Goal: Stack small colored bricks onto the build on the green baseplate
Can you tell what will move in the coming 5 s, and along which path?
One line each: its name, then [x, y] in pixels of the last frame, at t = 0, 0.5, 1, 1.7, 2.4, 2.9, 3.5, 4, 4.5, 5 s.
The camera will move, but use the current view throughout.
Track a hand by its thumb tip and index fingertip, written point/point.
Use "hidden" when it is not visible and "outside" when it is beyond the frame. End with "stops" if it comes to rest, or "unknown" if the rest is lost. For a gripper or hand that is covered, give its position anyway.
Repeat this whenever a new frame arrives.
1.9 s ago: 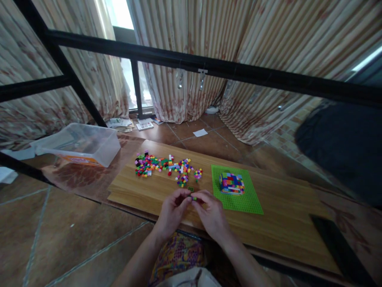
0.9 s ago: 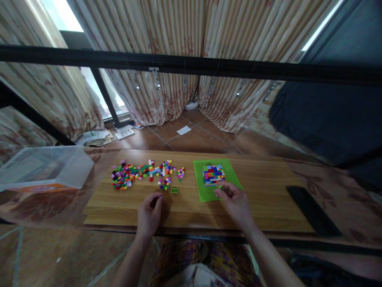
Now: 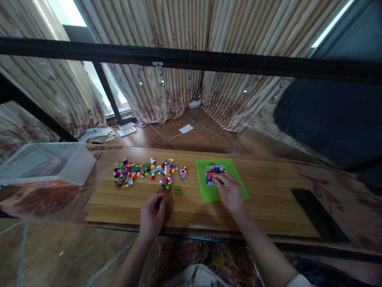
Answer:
small purple brick: hidden hidden hidden hidden [171, 203] [192, 202] [221, 199] [222, 184] [215, 177] [215, 178]
left hand: [166, 199]/[166, 198] [166, 199]/[167, 198] [166, 199]/[167, 198] [166, 199]/[167, 198] [171, 205]/[172, 201] [199, 213]/[196, 210] [169, 200]/[168, 196] [163, 200]/[163, 196] stops
right hand: [214, 179]/[210, 178] [216, 179]/[212, 178] [213, 181]/[209, 180] [214, 180]/[210, 178] [215, 189]/[209, 185] [195, 210]/[194, 208] [222, 198]/[221, 195] [221, 184]/[219, 181] [215, 177]/[213, 177] [216, 177]/[213, 177]

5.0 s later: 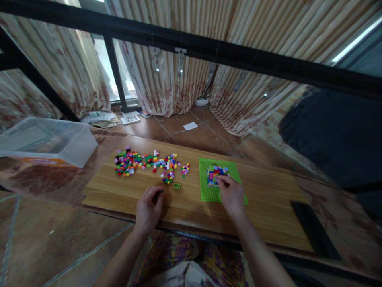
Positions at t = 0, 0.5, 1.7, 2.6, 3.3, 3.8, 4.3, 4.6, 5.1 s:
small green brick: hidden hidden [207, 206] hidden hidden [231, 182] hidden hidden hidden
small orange brick: hidden hidden [197, 204] [213, 169] [211, 174] [211, 174] hidden hidden hidden
left hand: [163, 194]/[165, 191] [164, 194]/[165, 191] [197, 206]/[200, 197] [210, 180]/[215, 171] [210, 177]/[208, 170] [211, 177]/[208, 171] [211, 178]/[208, 173] stops
right hand: [219, 178]/[215, 178] [218, 178]/[214, 180] [209, 207]/[207, 203] [241, 212]/[232, 209] [245, 209]/[239, 206] [233, 184]/[229, 181] [221, 179]/[211, 171] [220, 177]/[209, 168] [223, 173]/[216, 163]

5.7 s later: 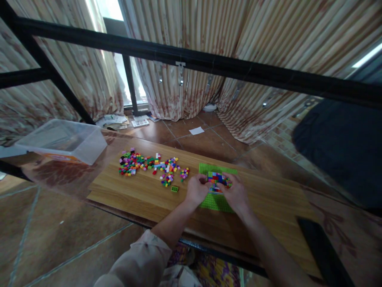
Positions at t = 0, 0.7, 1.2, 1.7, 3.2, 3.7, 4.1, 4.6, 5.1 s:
pile of loose colored bricks: [153, 166] [153, 166] [153, 166] [153, 166] [148, 167] [150, 172] [146, 174] [148, 176] [135, 172]
left hand: [210, 184]/[209, 181] [210, 183]/[209, 179] [188, 189]/[187, 188] [161, 199]/[163, 194] [152, 190]/[158, 188] [151, 190]/[157, 187] [151, 191]/[157, 187] [151, 192]/[157, 189] [133, 185]/[135, 176]
right hand: [218, 182]/[221, 174] [217, 181]/[219, 174] [232, 202]/[229, 197] [203, 214]/[199, 209] [167, 170]/[169, 161] [154, 159]/[154, 154] [154, 176]/[153, 171] [136, 162]/[137, 154] [141, 177]/[138, 172]

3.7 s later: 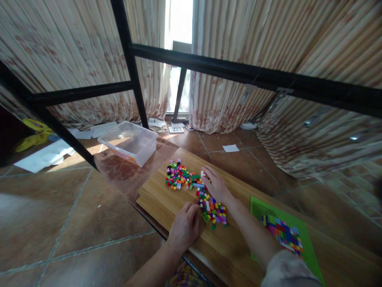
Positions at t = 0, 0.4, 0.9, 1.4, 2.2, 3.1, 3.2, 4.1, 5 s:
pile of loose colored bricks: [196, 190] [192, 191] [191, 193] [180, 185] [200, 208] [198, 203] [199, 201] [207, 198] [207, 198]
left hand: [198, 214]/[204, 212] [197, 214]/[203, 211] [196, 215]/[203, 213] [182, 202]/[186, 193] [187, 199]/[187, 186] [186, 181]/[188, 174] [186, 182]/[188, 175] [189, 184]/[189, 176] [195, 195]/[188, 183]
right hand: [203, 177]/[201, 170] [201, 197]/[198, 189] [183, 175]/[184, 166] [187, 193]/[183, 186] [183, 181]/[179, 184] [196, 177]/[194, 181] [205, 180]/[200, 184] [247, 260]/[245, 250] [250, 255]/[243, 246]

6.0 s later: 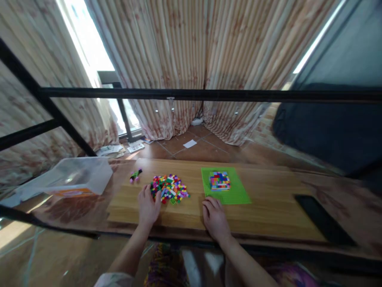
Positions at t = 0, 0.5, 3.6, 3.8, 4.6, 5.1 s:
left hand: [158, 192]/[151, 186] [160, 191]/[152, 184] [130, 198]/[120, 195] [162, 185]/[158, 178] [149, 179]/[149, 176] [190, 184]/[189, 180]
right hand: [204, 207]/[199, 206] [253, 207]/[245, 201] unknown

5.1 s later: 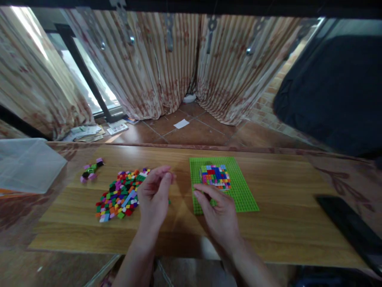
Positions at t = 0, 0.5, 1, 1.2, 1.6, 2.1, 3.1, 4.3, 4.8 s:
wide lime green brick: hidden [233, 173] [216, 184] stops
small dark green brick: hidden [154, 210] [154, 210] [154, 210] [154, 210] [154, 210] [164, 205] [222, 174] [220, 181]
left hand: [169, 175]/[169, 169] [197, 183]/[199, 177] [204, 190]/[210, 183] [205, 191]/[212, 184] [205, 191]/[212, 184] [205, 191]/[211, 183] [136, 175]/[138, 169] [184, 186]/[190, 184] [193, 186]/[200, 186]
right hand: [197, 192]/[192, 187] [234, 177]/[232, 171] [220, 188]/[215, 180] [220, 188]/[217, 181] [221, 187]/[216, 184] [220, 187]/[215, 187] [174, 207]/[168, 205] [229, 178]/[225, 174] [223, 184]/[221, 182]

